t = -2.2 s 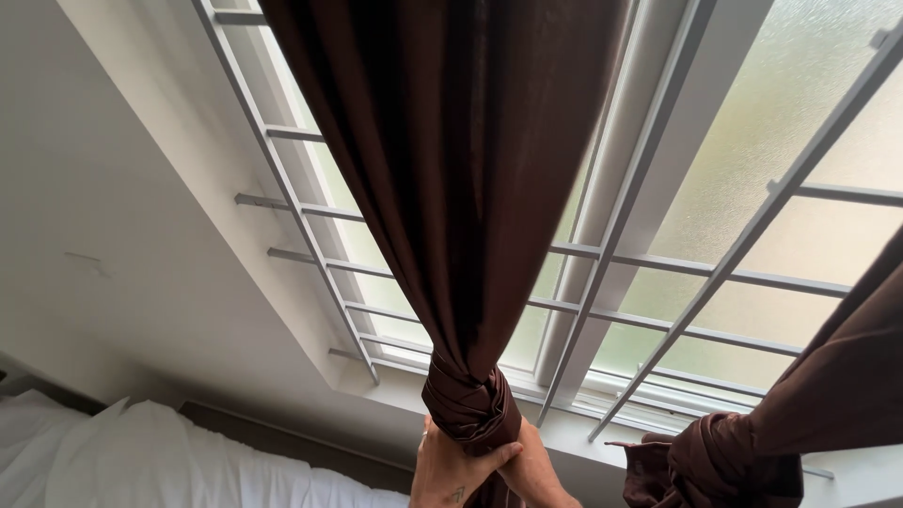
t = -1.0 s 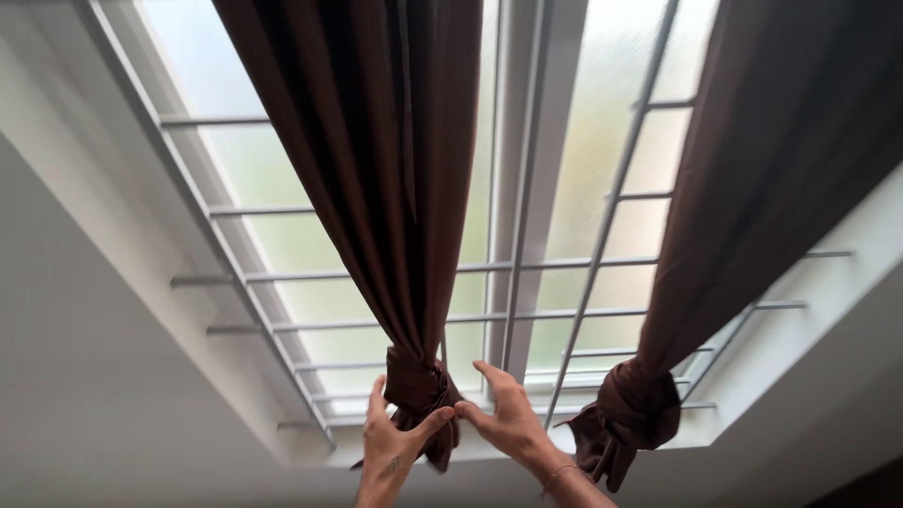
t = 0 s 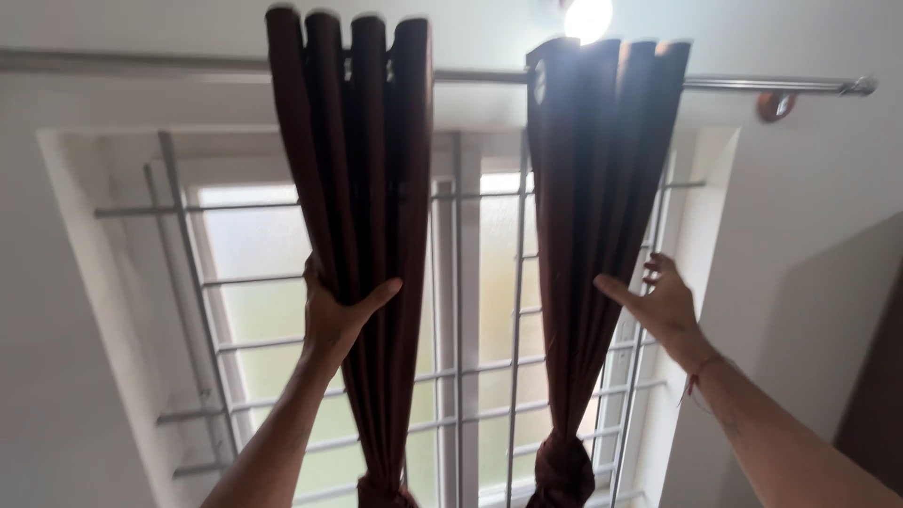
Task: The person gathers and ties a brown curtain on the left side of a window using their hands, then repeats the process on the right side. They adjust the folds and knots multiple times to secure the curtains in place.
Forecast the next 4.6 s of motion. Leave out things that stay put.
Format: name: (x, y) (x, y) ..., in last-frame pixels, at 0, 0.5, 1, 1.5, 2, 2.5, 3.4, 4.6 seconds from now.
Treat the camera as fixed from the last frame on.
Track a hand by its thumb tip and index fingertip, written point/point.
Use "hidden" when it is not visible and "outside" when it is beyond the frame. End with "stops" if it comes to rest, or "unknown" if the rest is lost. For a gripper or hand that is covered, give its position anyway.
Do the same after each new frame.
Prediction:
brown curtain: (367, 261) (359, 258) (362, 259) (374, 295) stops
left hand: (395, 285)/(321, 247) (302, 249)/(305, 242) (371, 274)/(330, 246) (386, 338)/(318, 311) (379, 349)/(319, 317) (383, 362)/(323, 323) (393, 372)/(348, 312) (389, 235)/(317, 172)
right hand: (602, 282)/(651, 257) (585, 242)/(617, 221) (566, 265)/(624, 235) (564, 351)/(652, 283) (572, 370)/(664, 297) (572, 381)/(653, 302) (564, 392)/(628, 302) (554, 246)/(625, 158)

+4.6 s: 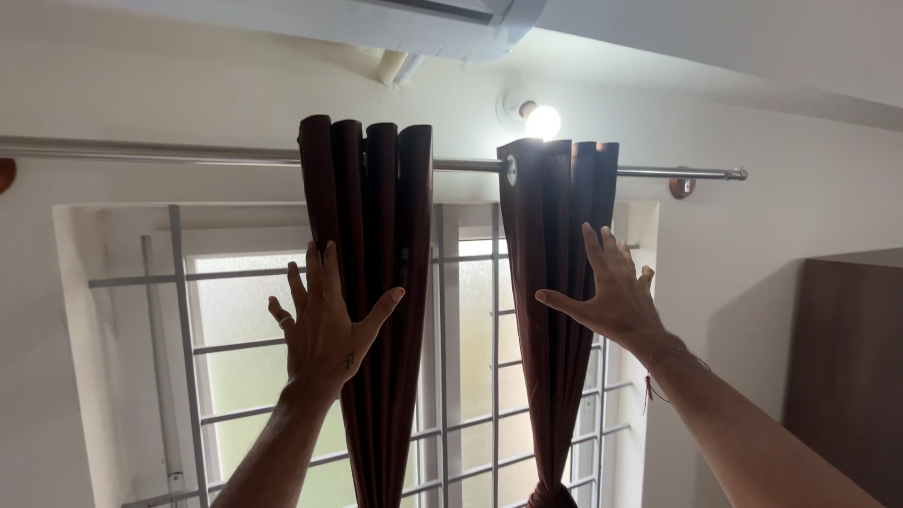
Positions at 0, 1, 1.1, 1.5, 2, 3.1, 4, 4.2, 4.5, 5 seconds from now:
brown curtain: (378, 332) (378, 332) (378, 332) (348, 291) (349, 280) (241, 300) (224, 326) (224, 327) (235, 331) (229, 389)
left hand: (399, 301)/(327, 249) (343, 272)/(259, 240) (346, 280)/(262, 250) (359, 320)/(291, 277) (374, 317)/(298, 264) (295, 341)/(263, 299) (255, 353)/(212, 323) (250, 352)/(212, 323) (251, 354)/(219, 326) (244, 483)/(223, 440)
right hand: (541, 303)/(587, 228) (478, 255)/(508, 213) (449, 260)/(475, 217) (349, 295)/(359, 258) (318, 282)/(320, 238) (198, 299)/(213, 297) (214, 343)/(226, 371) (214, 348)/(226, 380) (223, 349)/(231, 372) (227, 360)/(236, 378)

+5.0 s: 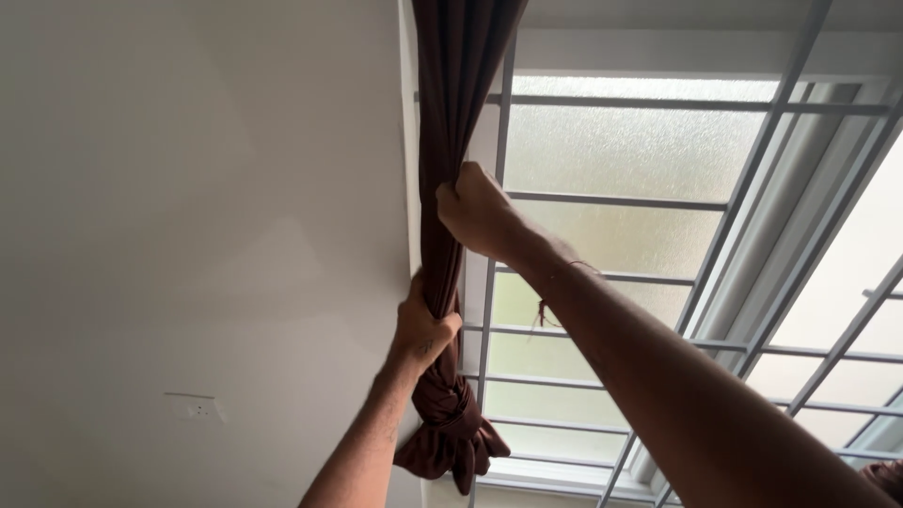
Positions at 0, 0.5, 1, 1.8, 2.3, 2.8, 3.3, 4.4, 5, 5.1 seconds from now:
brown curtain: (443, 226) (464, 235) (482, 247) (464, 244) (457, 246) (474, 245) (470, 236) (463, 221) (476, 234) (481, 235)
left hand: (449, 320)/(431, 266) (468, 401)/(449, 392) (444, 390)/(428, 383) (421, 363)/(409, 365) (428, 386)/(441, 362) (449, 405)/(472, 367) (470, 364)/(474, 336) (460, 323)/(475, 301) (465, 377)/(506, 365) (469, 374)/(497, 369)
right hand: (442, 190)/(451, 216) (469, 184)/(474, 216) (427, 372)/(443, 343) (421, 443)/(433, 399) (453, 428)/(447, 394) (508, 442)/(477, 404) (514, 430)/(518, 409) (510, 432)/(521, 410) (528, 441)/(532, 423) (530, 444)/(537, 425)

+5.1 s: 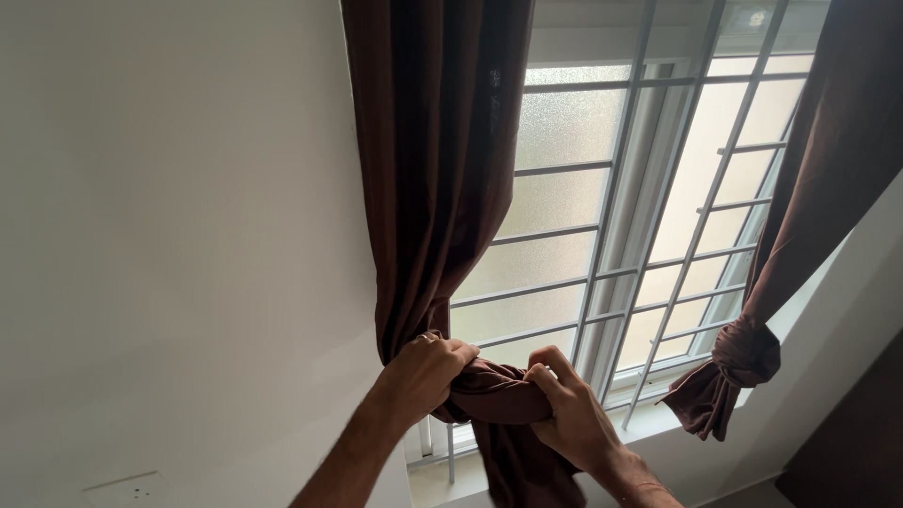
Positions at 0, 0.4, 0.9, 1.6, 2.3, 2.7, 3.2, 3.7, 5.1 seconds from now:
brown curtain: (435, 233) (414, 225) (419, 236) (421, 236) (398, 248) (417, 264) (462, 263) (423, 208) outside
left hand: (451, 363)/(474, 351) (419, 323)/(437, 292) (430, 357)/(452, 329) (366, 351)/(373, 317) (352, 477)/(344, 420) (407, 351)/(364, 319) (420, 353)/(420, 318) (404, 185)/(327, 160) outside
right hand: (523, 405)/(526, 385) (527, 402)/(534, 383) (512, 386)/(518, 373) (522, 394)/(526, 391) (476, 417)/(482, 409) (470, 481)/(476, 462) (465, 427)/(487, 400) (487, 183)/(552, 153) outside

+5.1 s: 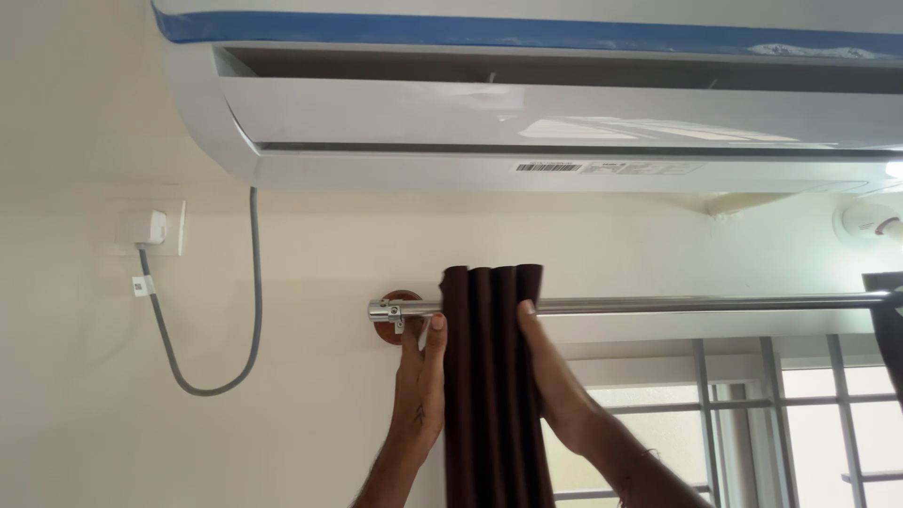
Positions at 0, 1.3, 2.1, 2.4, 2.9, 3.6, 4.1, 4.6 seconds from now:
brown curtain: (494, 395) (418, 403) (416, 424) (425, 420) (435, 429) (439, 461) (432, 494) (444, 502)
left hand: (436, 317)/(416, 310) (469, 457)/(437, 367) (449, 489)/(436, 484) (449, 498)/(437, 483) outside/(438, 501) outside outside outside
right hand: (530, 308)/(509, 331) (475, 298)/(467, 302) (386, 376)/(412, 324) (367, 404)/(385, 335) (391, 419)/(416, 452) (405, 451)/(425, 480) (407, 496)/outside outside

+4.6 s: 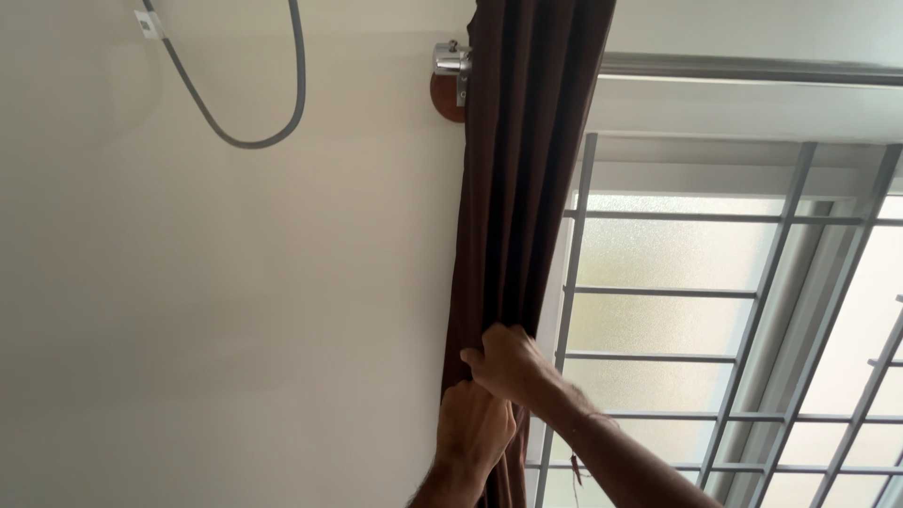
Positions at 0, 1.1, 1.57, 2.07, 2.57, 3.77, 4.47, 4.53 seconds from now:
brown curtain: (508, 268) (510, 307) (514, 330) (514, 345) (537, 358) (511, 257) (482, 200) (481, 201)
left hand: (500, 394)/(495, 408) outside/(504, 498) outside outside unknown
right hand: (466, 355)/(489, 381) (466, 418)/(479, 448) (472, 450)/(488, 472) (471, 465)/(486, 487) outside (585, 208)/(544, 208) (557, 74)/(514, 87) (578, 72)/(515, 92)

